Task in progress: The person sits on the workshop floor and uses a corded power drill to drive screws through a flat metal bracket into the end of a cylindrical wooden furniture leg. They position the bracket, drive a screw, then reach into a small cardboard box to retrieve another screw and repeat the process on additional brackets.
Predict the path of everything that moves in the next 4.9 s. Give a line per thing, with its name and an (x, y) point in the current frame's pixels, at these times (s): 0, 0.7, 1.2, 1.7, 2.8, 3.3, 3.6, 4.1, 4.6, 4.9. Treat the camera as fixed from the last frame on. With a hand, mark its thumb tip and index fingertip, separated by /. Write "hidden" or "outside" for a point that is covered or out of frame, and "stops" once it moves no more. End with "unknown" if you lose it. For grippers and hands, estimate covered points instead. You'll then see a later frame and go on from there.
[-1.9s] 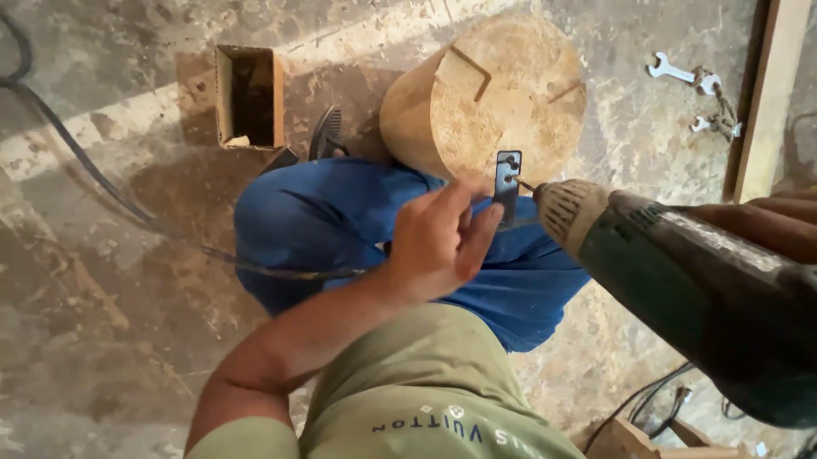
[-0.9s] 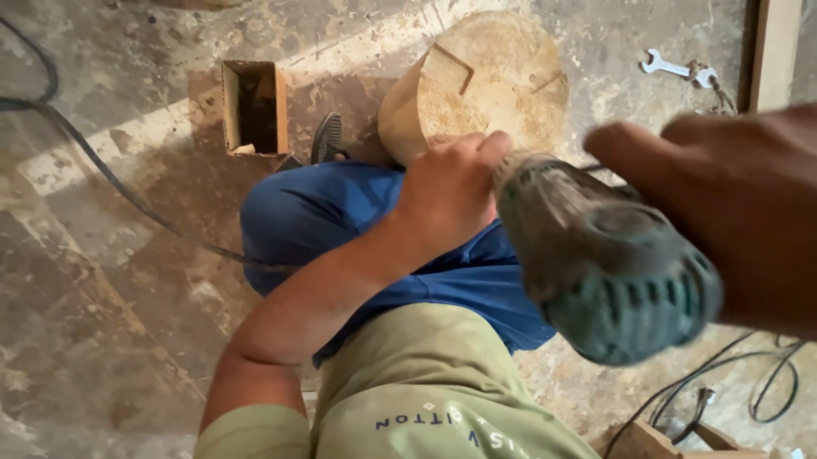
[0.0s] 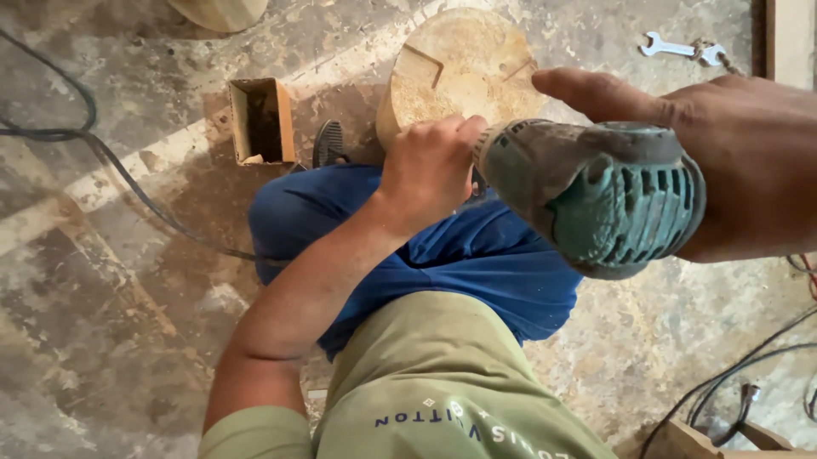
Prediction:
green corded power drill: (591, 191) (592, 178) (632, 198) (644, 232) (629, 235) (619, 239) (612, 233) (616, 229) (604, 215) (641, 227)
flat black metal bracket: hidden (479, 167) (474, 170) (470, 174) (470, 176) (466, 180) (467, 176) (466, 180) (475, 183) (465, 171)
left hand: (466, 155)/(475, 139) (460, 150)/(468, 139) (459, 148)/(470, 133) (457, 152)/(465, 145) (460, 152)/(465, 149) (460, 147)/(463, 148) (465, 150)/(468, 147) (465, 148)/(471, 142) (477, 150)/(485, 127) (427, 192)/(421, 198)
right hand: (635, 242)/(552, 88) (646, 226)/(569, 83) (647, 246)/(602, 98) (731, 246)/(657, 162) (637, 278)/(645, 155) (612, 264)/(621, 183) (602, 269)/(609, 214) (591, 240)/(616, 190) (567, 217)/(596, 181) (621, 237)/(674, 194)

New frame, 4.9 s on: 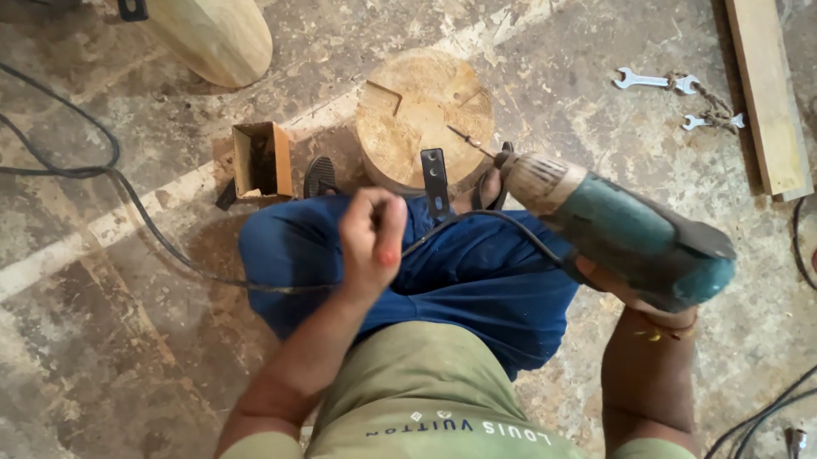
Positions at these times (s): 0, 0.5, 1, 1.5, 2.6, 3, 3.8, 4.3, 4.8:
green corded power drill: (615, 232) (682, 238) (651, 228) (592, 215) (585, 204) (585, 192) (599, 198) (591, 209) (578, 214)
small black screw: (456, 131) (493, 115) (461, 138) (427, 146) (426, 149) stops
left hand: (402, 203)/(399, 209) (438, 197)/(445, 221) (431, 187)/(436, 223) (425, 186)/(435, 220) (428, 186)/(436, 221) (429, 182)/(451, 197) stops
right hand: (600, 244)/(640, 197) (632, 266)/(692, 217) (673, 222)/(695, 168) (589, 234)/(575, 182) (589, 224)/(569, 169) (587, 205)/(565, 153) (602, 207)/(578, 155) (590, 236)/(568, 176) (582, 243)/(558, 187)

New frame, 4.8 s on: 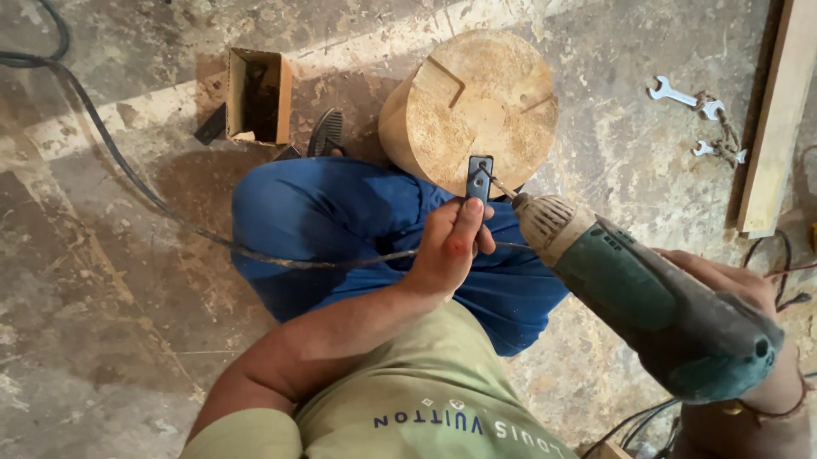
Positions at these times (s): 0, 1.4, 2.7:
green corded power drill: (648, 297) (643, 295) (646, 269)
left hand: (475, 201)/(491, 218) (481, 202)/(493, 220) (474, 249)/(462, 193)
right hand: (642, 326)/(636, 262) (623, 318)/(631, 260) (637, 311)/(636, 228)

